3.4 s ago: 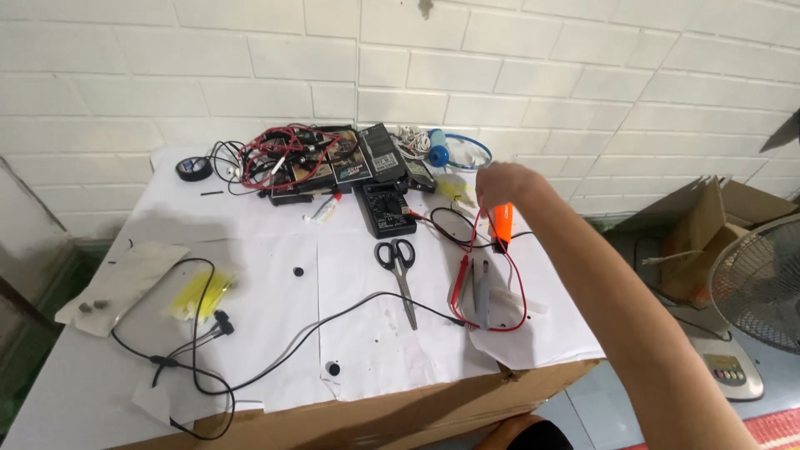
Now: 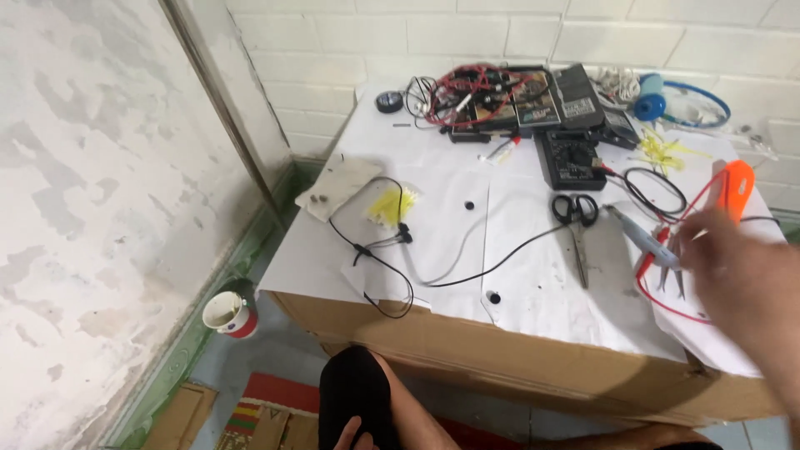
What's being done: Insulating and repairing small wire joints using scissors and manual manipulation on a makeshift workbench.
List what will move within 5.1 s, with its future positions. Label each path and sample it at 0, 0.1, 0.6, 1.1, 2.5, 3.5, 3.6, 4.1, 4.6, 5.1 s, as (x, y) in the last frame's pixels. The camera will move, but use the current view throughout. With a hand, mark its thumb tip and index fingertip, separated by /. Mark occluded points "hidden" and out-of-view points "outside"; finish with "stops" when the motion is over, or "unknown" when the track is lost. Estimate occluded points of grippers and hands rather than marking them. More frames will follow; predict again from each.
black wired earphones: (381, 254) (381, 254) (381, 254) (384, 240) (421, 265) (565, 368) (564, 370) (550, 359) (550, 357) (559, 360)
black earbud cap: (494, 297) (494, 297) (494, 297) (494, 297) hidden (652, 423) (650, 416) hidden hidden hidden
light blue utility knife: (645, 239) (662, 236) stops
right hand: (699, 242)/(696, 241) (762, 224)/(755, 203) (733, 274)/(725, 272) (771, 240)/(777, 234) (591, 439)/(593, 428) (667, 446)/(680, 410) (658, 439)/(679, 405) outside outside outside

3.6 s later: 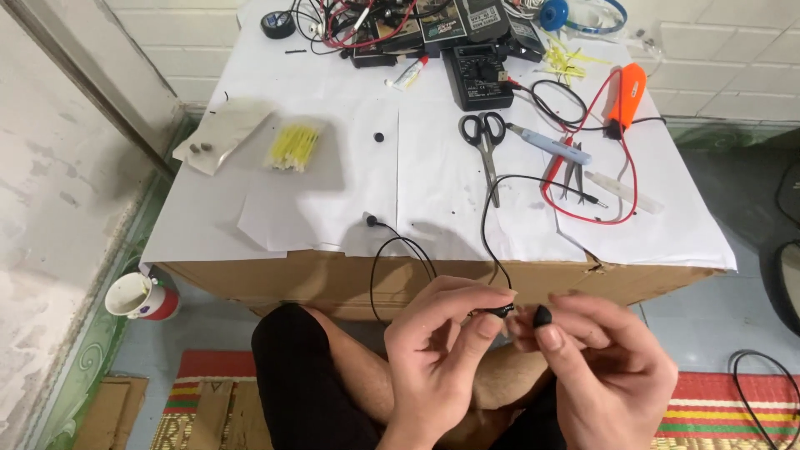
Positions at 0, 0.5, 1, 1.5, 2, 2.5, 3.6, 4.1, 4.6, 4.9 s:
black earbud cap: (541, 316) hidden hidden hidden hidden hidden (517, 312) (500, 312) stops
left hand: (503, 321)/(504, 301) (482, 308)/(489, 296) (481, 320)/(494, 303) (496, 322)/(506, 305) (499, 331)/(512, 312) (472, 318)/(475, 283) (486, 335)/(476, 317) (490, 327)/(476, 304) (483, 319)/(472, 300) (482, 312)/(471, 297)
right hand: (545, 336)/(563, 300) (776, 356)/(791, 325) outside (670, 235)/(668, 220) (731, 207)/(724, 189) outside (521, 330)/(540, 300) (502, 333)/(517, 309) (501, 321)/(508, 302) (509, 309)/(506, 292)

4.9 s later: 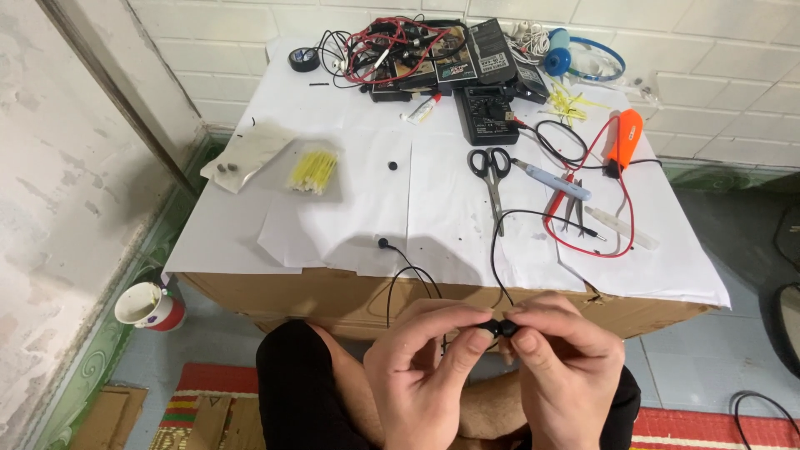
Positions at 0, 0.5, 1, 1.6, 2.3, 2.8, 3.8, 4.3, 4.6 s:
black wired earphones: (468, 310) (467, 309) (467, 310) (466, 316) (463, 325) (457, 313) (464, 329) (474, 332) (486, 348)
black earbud cap: (508, 329) (505, 332) (506, 336) (504, 341) (492, 352) (466, 325) (497, 355) (515, 366) (523, 387)
left hand: (494, 334)/(484, 319) (494, 337)/(485, 319) (493, 337)/(481, 319) (497, 343)/(491, 325) (483, 359)/(479, 337) (442, 323)/(463, 318) (490, 371)/(477, 345) (499, 384)/(488, 361) (504, 400)/(494, 395)
right hand: (517, 333)/(514, 318) (503, 344)/(514, 329) (508, 353)/(521, 326) (498, 356)/(518, 324) (485, 367)/(505, 338) (459, 357)/(477, 308) (489, 381)/(511, 334) (499, 380)/(530, 348) (517, 406)/(541, 376)

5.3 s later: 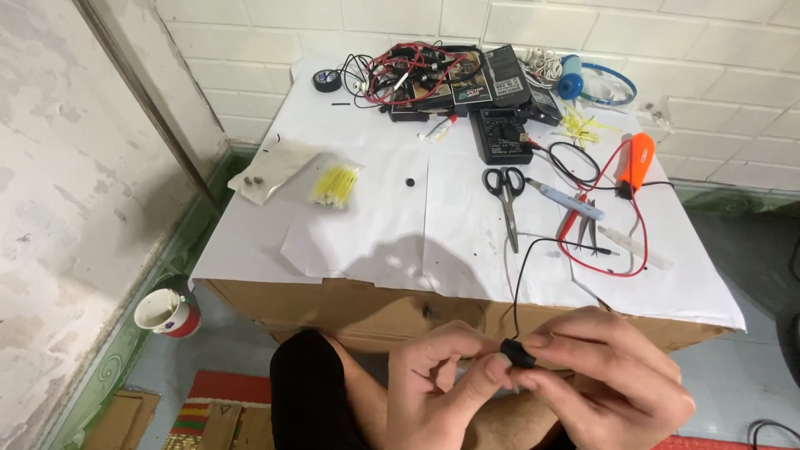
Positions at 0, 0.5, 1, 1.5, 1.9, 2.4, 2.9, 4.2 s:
black wired earphones: (506, 347) (548, 383) (548, 381) (632, 221) (532, 258) (509, 257) (509, 257) (461, 250)
black earbud cap: (521, 357) (575, 393) (572, 399) hidden hidden hidden hidden hidden
light blue utility knife: (568, 201) (568, 201) (568, 201) (568, 201) (565, 197) (563, 193) (560, 190) (492, 270)
left hand: (508, 367)/(510, 364) (548, 389)/(562, 382) (556, 405)/(549, 382) outside outside (330, 358)/(336, 361) (506, 294)/(500, 289) (447, 242)/(442, 242)
right hand: (511, 373)/(539, 341) (561, 420)/(591, 374) (595, 406)/(600, 379) outside (518, 54)/(496, 90) (537, 162)/(532, 171) (561, 200)/(567, 187) (480, 270)/(472, 238)

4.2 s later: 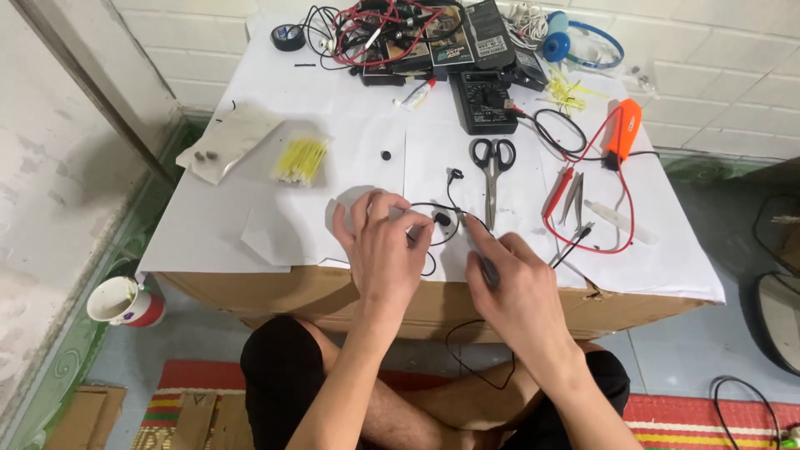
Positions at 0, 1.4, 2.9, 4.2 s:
black wired earphones: (448, 235) (448, 230) (486, 243) (439, 243)
black earbud cap: (385, 155) (385, 155) (385, 153) (451, 220)
light blue utility knife: (485, 260) (494, 255) hidden (546, 209)
left hand: (432, 226)/(426, 226) (430, 226)/(428, 225) (391, 162)/(384, 151) (430, 214)/(434, 206)
right hand: (471, 259)/(461, 223) (481, 256)/(471, 236) (475, 184)/(477, 169) (452, 230)/(457, 215)

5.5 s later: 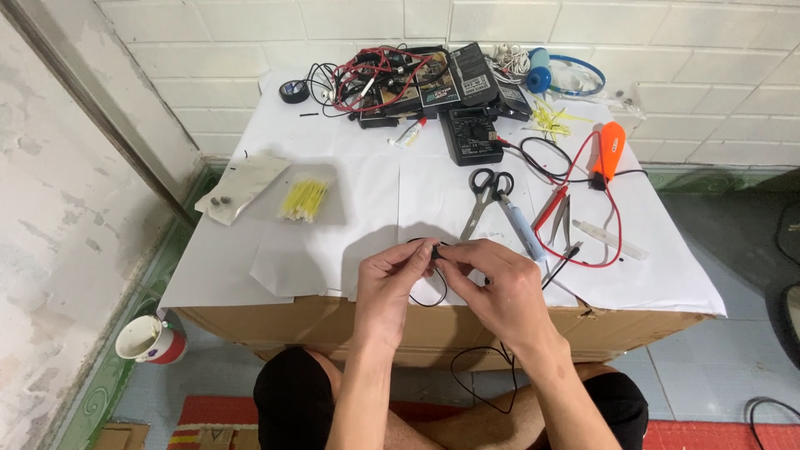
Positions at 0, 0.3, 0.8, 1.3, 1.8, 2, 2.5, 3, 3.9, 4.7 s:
black wired earphones: (440, 269) (438, 266) (436, 266) (433, 268) (433, 268) (433, 268) (435, 268) (433, 266) (439, 268) (455, 318)
black earbud cap: (438, 251) (436, 247) (431, 247) (429, 248) (429, 250) (429, 249) (435, 248) (432, 245) (442, 254) (457, 307)
left hand: (428, 248)/(431, 241) (428, 246)/(431, 240) (420, 243)/(427, 239) (412, 240)/(427, 239) (416, 241)/(427, 240) (419, 240)/(428, 239) (431, 245)/(430, 236) (427, 242)/(432, 235) (424, 255)/(420, 222) (470, 316)/(472, 304)
right hand: (445, 256)/(440, 254) (441, 256)/(439, 250) (437, 256)/(434, 248) (438, 255)/(437, 249) (436, 257)/(435, 252) (437, 256)/(436, 250) (435, 255)/(438, 250) (436, 254)/(438, 249) (447, 268)/(452, 255) (461, 326)/(470, 309)

